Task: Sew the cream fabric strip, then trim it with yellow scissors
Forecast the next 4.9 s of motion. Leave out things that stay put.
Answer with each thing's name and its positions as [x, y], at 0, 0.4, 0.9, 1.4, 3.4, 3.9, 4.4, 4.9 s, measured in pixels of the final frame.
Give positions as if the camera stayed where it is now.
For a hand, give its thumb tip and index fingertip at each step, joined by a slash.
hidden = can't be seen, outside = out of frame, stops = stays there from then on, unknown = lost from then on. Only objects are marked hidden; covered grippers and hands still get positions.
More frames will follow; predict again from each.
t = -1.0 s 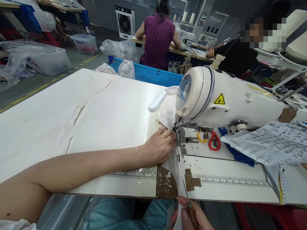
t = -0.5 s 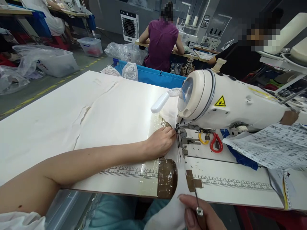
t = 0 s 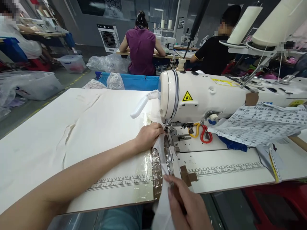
cream fabric piece: [163, 167] [168, 163] [165, 158] [166, 158] [174, 171] [174, 171] [172, 172] [171, 172]
wooden-handled awl: [173, 187] [176, 154] [173, 150] [172, 149] hidden hidden [187, 189] [185, 176]
left hand: [165, 133]/[164, 134] [164, 134]/[164, 136] [164, 133]/[165, 135] [164, 133]/[164, 135] [161, 148]/[166, 143] [157, 144]/[167, 139] [161, 140]/[167, 138] [160, 138]/[166, 138]
right hand: [170, 191]/[163, 177] [179, 159]/[176, 150] [175, 153]/[172, 145] [175, 153]/[172, 144] unknown

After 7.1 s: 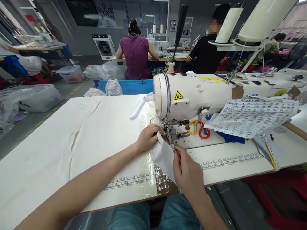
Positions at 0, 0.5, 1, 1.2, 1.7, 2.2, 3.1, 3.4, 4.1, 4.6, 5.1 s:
cream fabric piece: [164, 153] [161, 151] [161, 152] [161, 152] [161, 150] [162, 152] [169, 172] [170, 173] [171, 170] [167, 163] [162, 156]
wooden-handled awl: [175, 150] [172, 146] [171, 146] [171, 145] [172, 145] [173, 148] [185, 188] [185, 183] [180, 174] [175, 163] [173, 160]
left hand: [163, 132]/[163, 134] [163, 131]/[164, 134] [163, 132]/[163, 135] [163, 131]/[163, 134] [161, 132]/[162, 133] [161, 135]/[165, 137] [163, 146]/[168, 138] [163, 147]/[169, 137] [165, 153]/[170, 141] [164, 148]/[168, 138] [160, 140]/[164, 134]
right hand: [178, 154]/[175, 147] [176, 150]/[173, 144] [175, 149]/[172, 143] [174, 149]/[172, 143] [175, 149]/[172, 143] [176, 154]/[174, 146] [189, 195]/[181, 181] [191, 191]/[182, 177] [188, 181]/[179, 168] [182, 170]/[174, 161] [177, 164]/[171, 156]

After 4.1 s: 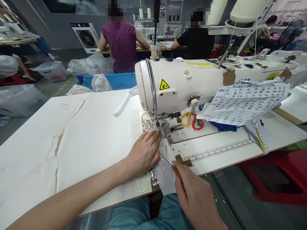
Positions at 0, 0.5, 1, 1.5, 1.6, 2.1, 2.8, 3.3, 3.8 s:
cream fabric piece: [164, 165] [161, 158] [155, 152] [160, 149] [160, 146] [151, 130] [146, 124] [145, 121] [144, 118]
wooden-handled awl: [174, 168] [168, 158] [165, 155] [177, 163] [183, 163] [186, 164] [186, 164] [179, 161] [160, 151]
left hand: [158, 149]/[163, 136] [157, 144]/[160, 133] [152, 136]/[156, 129] [158, 142]/[161, 133] [159, 143]/[160, 133] [159, 147]/[161, 137] [160, 149]/[161, 138] [158, 143]/[159, 134] [155, 140]/[156, 136]
right hand: [182, 174]/[172, 163] [175, 164]/[167, 156] [169, 159]/[164, 151] [179, 169]/[175, 157] [183, 169]/[179, 158] [183, 168]/[181, 158] [184, 169]/[182, 158] [176, 164]/[175, 152] [156, 151]/[155, 144]

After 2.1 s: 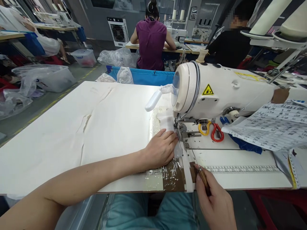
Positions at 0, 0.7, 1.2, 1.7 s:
cream fabric piece: [170, 130] [166, 124] [165, 120] [165, 117]
wooden-handled awl: [201, 173] [202, 174] [197, 169] [177, 154]
left hand: [175, 149]/[178, 139] [176, 151]/[179, 140] [175, 145]/[176, 136] [172, 141]/[173, 137]
right hand: [199, 177]/[196, 166] [199, 178]/[197, 167] [194, 171]/[193, 159] [175, 152]/[173, 145]

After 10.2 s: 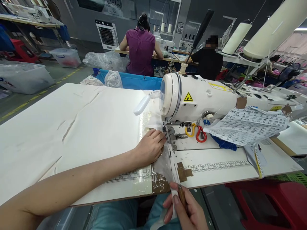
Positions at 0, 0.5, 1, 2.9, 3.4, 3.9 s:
cream fabric piece: [166, 163] [170, 167] [165, 171] hidden hidden hidden
left hand: [162, 146]/[166, 139] [161, 144]/[165, 138] [163, 133]/[162, 136] unknown

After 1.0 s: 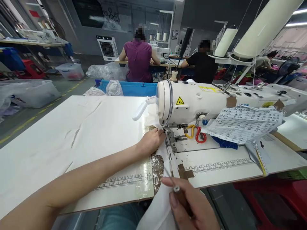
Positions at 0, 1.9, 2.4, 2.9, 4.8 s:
cream fabric piece: [166, 172] hidden hidden hidden [175, 168]

